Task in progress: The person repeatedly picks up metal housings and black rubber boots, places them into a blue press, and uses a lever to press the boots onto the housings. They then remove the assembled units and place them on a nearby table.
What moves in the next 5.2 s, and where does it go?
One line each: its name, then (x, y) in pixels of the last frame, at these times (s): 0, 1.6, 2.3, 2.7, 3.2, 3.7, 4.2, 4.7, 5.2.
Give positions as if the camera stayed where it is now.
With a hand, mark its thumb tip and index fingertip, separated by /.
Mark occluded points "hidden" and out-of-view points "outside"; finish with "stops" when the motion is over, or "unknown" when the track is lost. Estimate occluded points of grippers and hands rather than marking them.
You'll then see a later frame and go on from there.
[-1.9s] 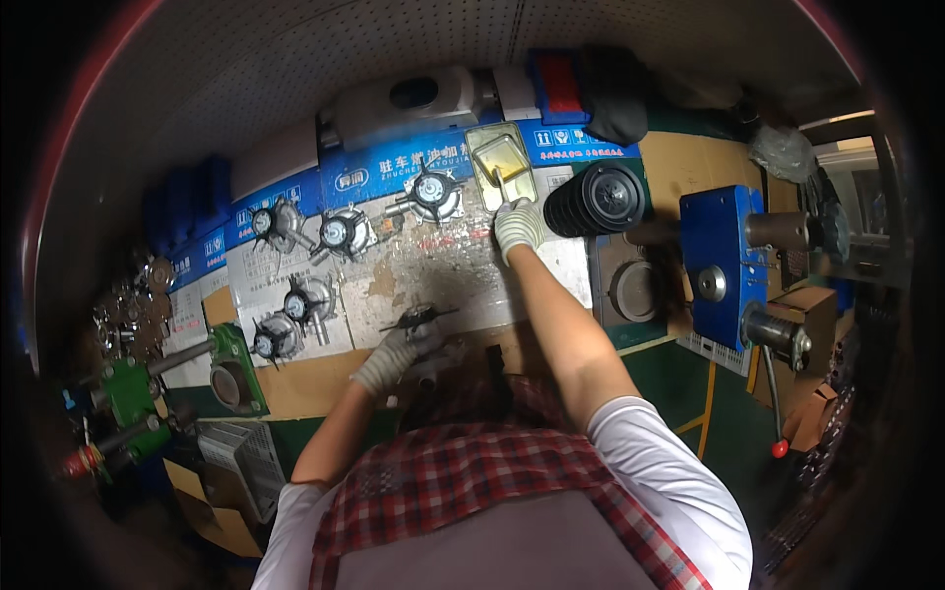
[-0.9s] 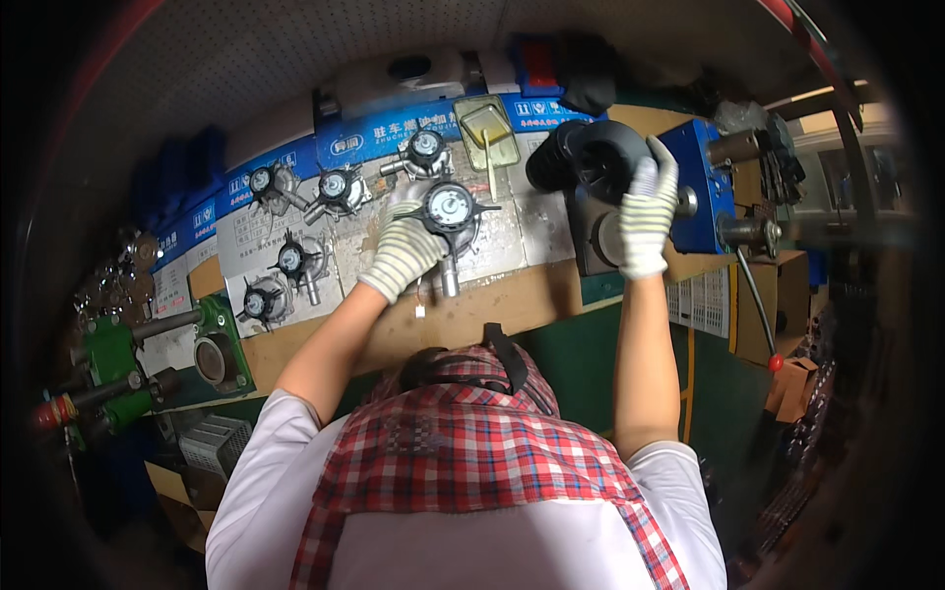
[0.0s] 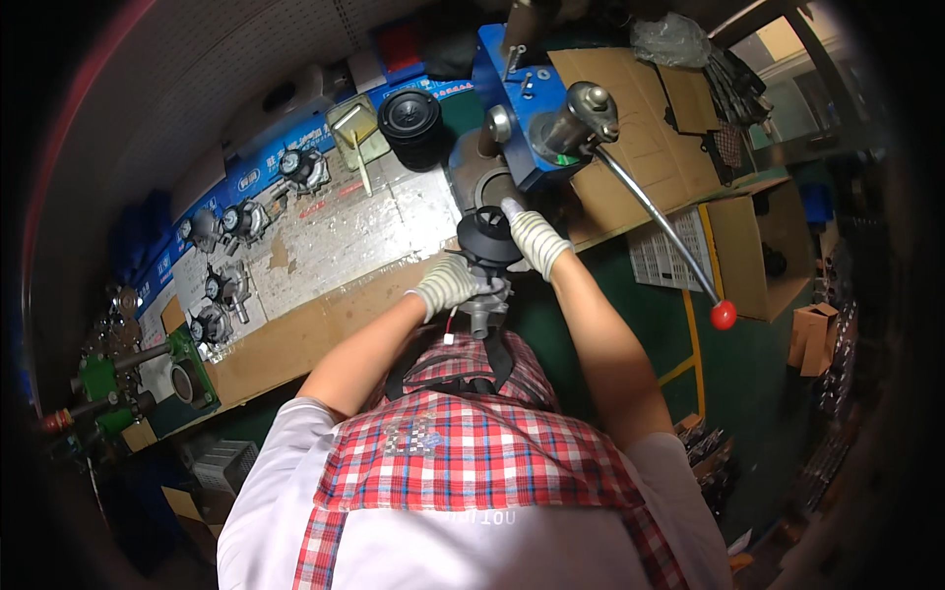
metal motor housing: (484, 288) (503, 213) (508, 216) (508, 219) (499, 216) (491, 227) (458, 295) (613, 248) (618, 174)
round black boot: (489, 236) (512, 177) (516, 180) (517, 178) (507, 189) (498, 200) (471, 262) (633, 231) (641, 168)
steel press lever with red knob: (660, 227) (651, 232) (603, 209) (583, 201) (567, 195) (664, 228) stops
left hand: (491, 286)/(471, 276) (521, 199)/(495, 165) (527, 197)/(502, 162) (521, 208)/(489, 158) (491, 182)/(483, 183) (479, 189)/(466, 190) (463, 263)/(450, 238) (402, 255)/(398, 248) (354, 240)/(346, 235)
right hand: (502, 200)/(503, 212) (693, 273)/(675, 249) (606, 248)/(609, 259) (583, 230)/(591, 228) (575, 238)/(581, 234) (727, 286)/(667, 250) (483, 277)/(485, 264) (642, 237)/(642, 239) (658, 184)/(644, 183)

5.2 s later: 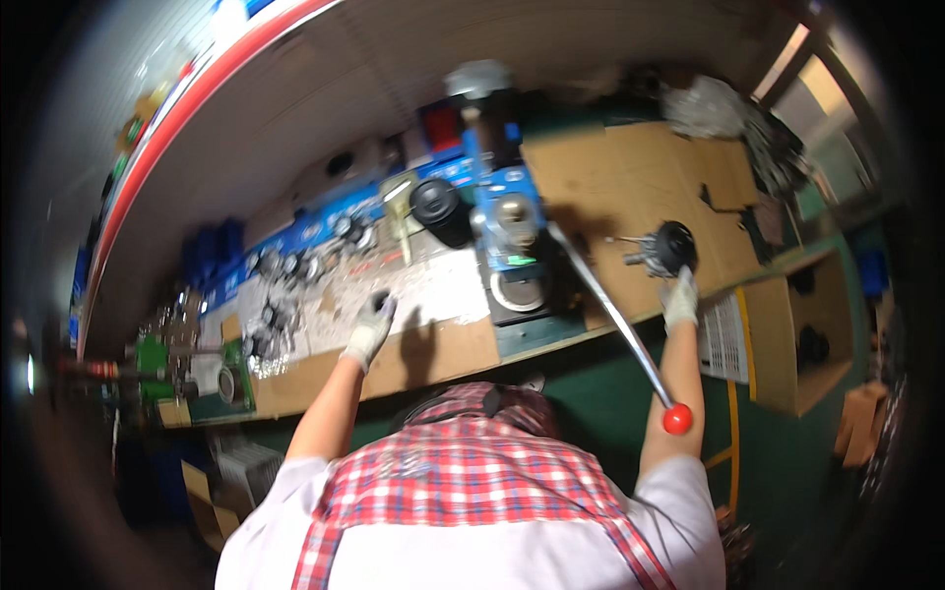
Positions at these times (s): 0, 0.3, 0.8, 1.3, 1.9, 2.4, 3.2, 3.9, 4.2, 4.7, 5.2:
metal motor housing: (351, 233) (354, 231) (365, 283) (392, 355) (370, 317) (355, 321) (338, 306) (314, 320) (324, 294) (367, 282) (458, 351)
round black boot: (434, 201) (434, 201) (434, 201) (434, 201) (434, 201) (434, 201) (434, 201) (434, 201) (447, 201) (365, 311) (464, 320)
small pale-handled brush: (402, 237) (402, 237) (402, 237) (408, 226) (371, 269) (340, 278) (396, 232) (409, 231) stops
left hand: (389, 302)/(385, 295) (360, 256)/(336, 234) (377, 286)/(358, 267) (374, 380)/(367, 335) (372, 317)/(396, 307) (361, 332)/(377, 304) (344, 319)/(354, 313) (328, 340)/(343, 320) (334, 305)/(342, 296) (382, 290)/(374, 258) (476, 330)/(478, 308)
right hand: (685, 265)/(672, 264) (628, 417)/(632, 416) (446, 311)/(450, 303) (416, 242)/(433, 243) (402, 283)/(407, 278) (378, 281)/(360, 269) (409, 239)/(416, 242) (390, 226)/(395, 203) (438, 220)/(447, 201) (376, 277)/(391, 268) (476, 286)/(487, 287)

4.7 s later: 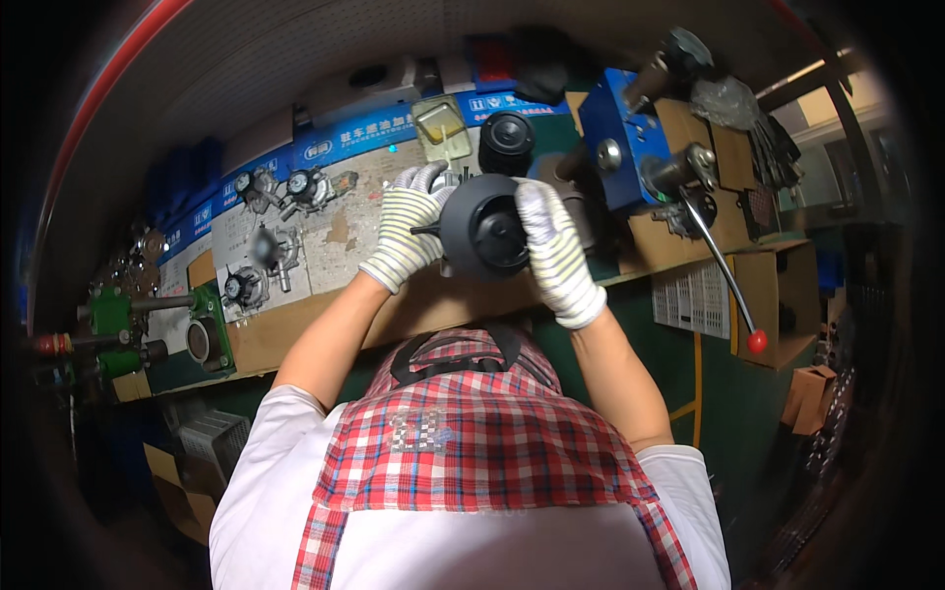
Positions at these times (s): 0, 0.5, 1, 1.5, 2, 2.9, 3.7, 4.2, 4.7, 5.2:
metal motor housing: (447, 199) (527, 286) (569, 249) (564, 239) (571, 234) (576, 238) (577, 232) (562, 264) (501, 215) (434, 242)
round black boot: (487, 227) (547, 252) (580, 223) (576, 217) (585, 202) (589, 201) (574, 219) (565, 230) (514, 258) (454, 294)
steel press lever with red knob: (723, 265) (723, 265) (723, 265) (723, 265) (723, 265) (654, 238) (630, 230) (725, 268) stops
left hand: (455, 212)/(450, 174) (544, 264)/(538, 243) (584, 243)/(571, 205) (576, 239)/(571, 192) (590, 227)/(567, 181) (595, 225)/(573, 184) (571, 207)/(544, 190) (556, 210)/(546, 211) (437, 247)/(438, 228) (439, 259)/(453, 227)
right hand: (524, 188)/(510, 183) (568, 218)/(561, 222) (594, 209)/(593, 199) (586, 217)/(591, 215) (692, 210)/(655, 220) (652, 272)/(652, 278) (625, 263)/(627, 261) (719, 294)/(667, 280) (526, 280)/(536, 232) (471, 309)/(482, 255)

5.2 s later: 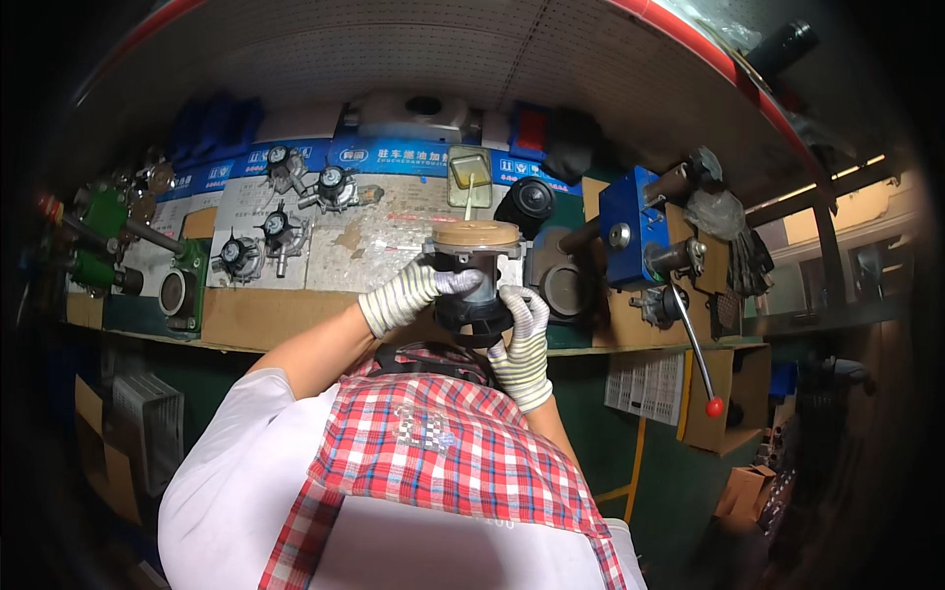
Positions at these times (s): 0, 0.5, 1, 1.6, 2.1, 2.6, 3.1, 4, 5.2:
metal motor housing: (475, 263) (489, 273) (497, 281) (560, 353) (624, 313) hidden hidden hidden hidden
metal motor housing: (335, 187) (335, 187) (335, 187) (335, 187) (335, 187) (337, 190) (393, 283) (417, 268) (402, 255)
round black boot: (474, 314) (489, 323) (497, 331) (580, 359) (641, 307) hidden hidden hidden hidden
small pale-handled brush: (470, 198) (470, 198) (470, 198) (470, 198) (470, 198) (470, 198) (468, 201) (448, 204) (446, 212)
left hand: (477, 277)/(485, 258) (489, 298)/(496, 267) (508, 300)/(518, 271) (575, 337)/(572, 378) (359, 329)/(368, 334) (346, 195)/(323, 159) (397, 294)/(395, 275) (429, 281)/(430, 278) (410, 270)/(409, 258)
right hand: (480, 333)/(504, 289) (499, 350)/(557, 293) (530, 350)/(562, 318) (614, 355)/(609, 355) (666, 302)/(652, 308) (584, 403)/(579, 402) (466, 239)/(472, 234) (484, 235)/(476, 214) (470, 224)/(465, 223)

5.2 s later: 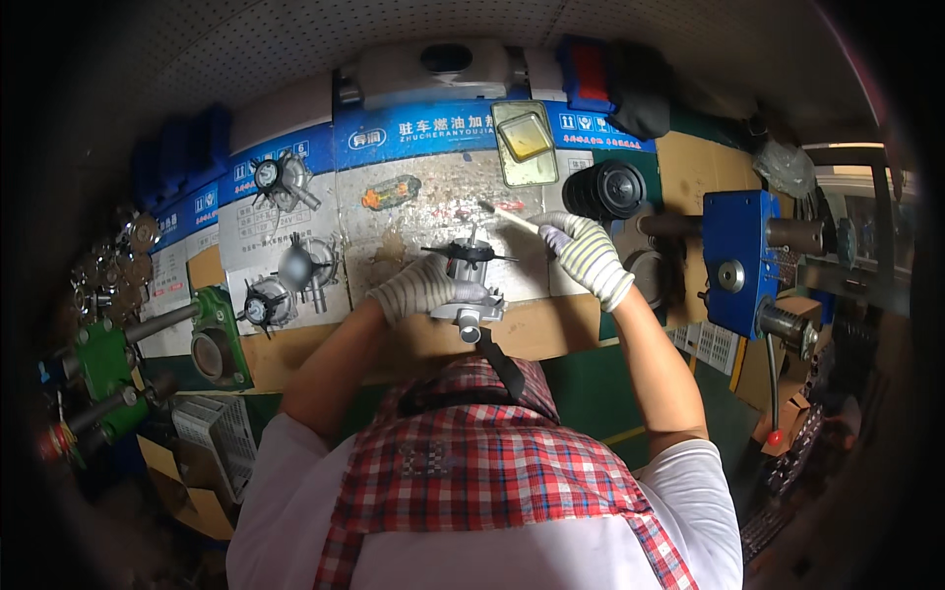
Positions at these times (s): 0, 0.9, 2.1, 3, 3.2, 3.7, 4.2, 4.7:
metal motor housing: (468, 283) (406, 311) (621, 370) (647, 301) (646, 300) (660, 313) (660, 318) (672, 315)
round black boot: (617, 187) (618, 188) (650, 352) (649, 268) (654, 266) (670, 268) stops
small pale-handled brush: (514, 218) (524, 185) stops
steel press lever with red knob: (775, 388) (775, 388) (775, 388) (775, 388) (775, 388) (774, 381) (719, 314) (696, 293)
left hand: (481, 300)/(473, 273) (419, 315)/(420, 307) (617, 324)/(611, 293) (651, 286)/(652, 253) (646, 298)/(647, 228) (660, 288)/(654, 237) (668, 289)/(662, 245) (659, 294)/(653, 235)
right hand: (545, 230)/(537, 224) (586, 195)/(616, 177) (670, 327)/(657, 310) (647, 269)/(650, 248) (649, 251)/(652, 234) (770, 388)/(752, 368) (701, 336)/(697, 339) (682, 310)/(680, 309)

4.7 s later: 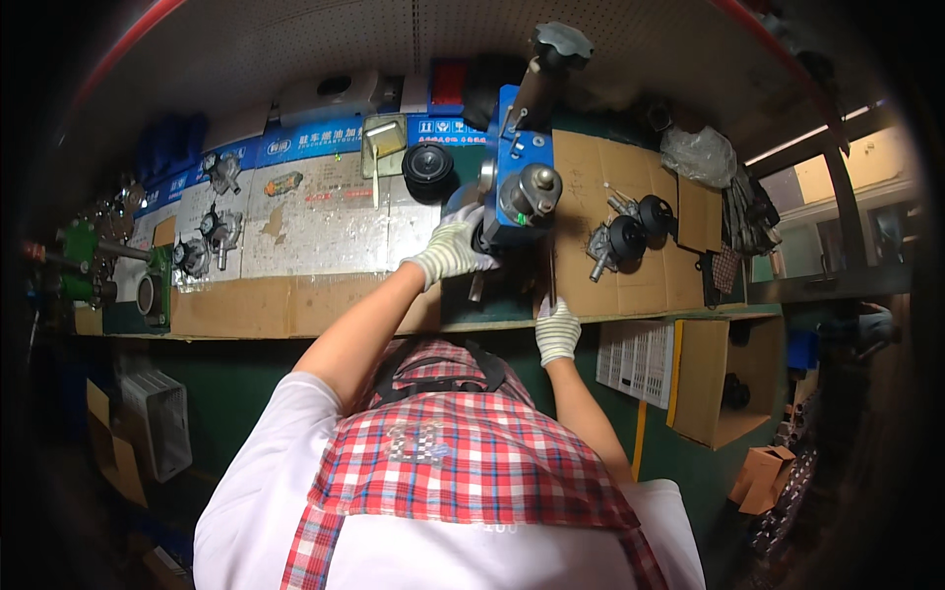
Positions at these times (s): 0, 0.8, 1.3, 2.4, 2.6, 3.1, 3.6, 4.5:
metal motor housing: (481, 265) (480, 268) (397, 251) (299, 233) (293, 234) (321, 230) (346, 229) (350, 223)
round black boot: (499, 236) (447, 255) (406, 272) (306, 286) (296, 294) (340, 285) (354, 283) (365, 281)
steel press lever with red knob: (552, 268) (601, 303) stops
left hand: (493, 263)/(482, 203) (479, 227)/(464, 220) (397, 275)/(386, 240) (281, 258)/(344, 212) (264, 259)/(342, 230) (307, 257)/(352, 223) (349, 258)/(363, 229) (342, 262)/(370, 216)
right hand: (546, 295)/(552, 300) (650, 357)/(608, 331) (408, 273)/(429, 262) (339, 290)/(396, 244) (365, 259)/(411, 223) (347, 202)/(366, 213) (345, 291)/(410, 238) (391, 306)/(438, 266)

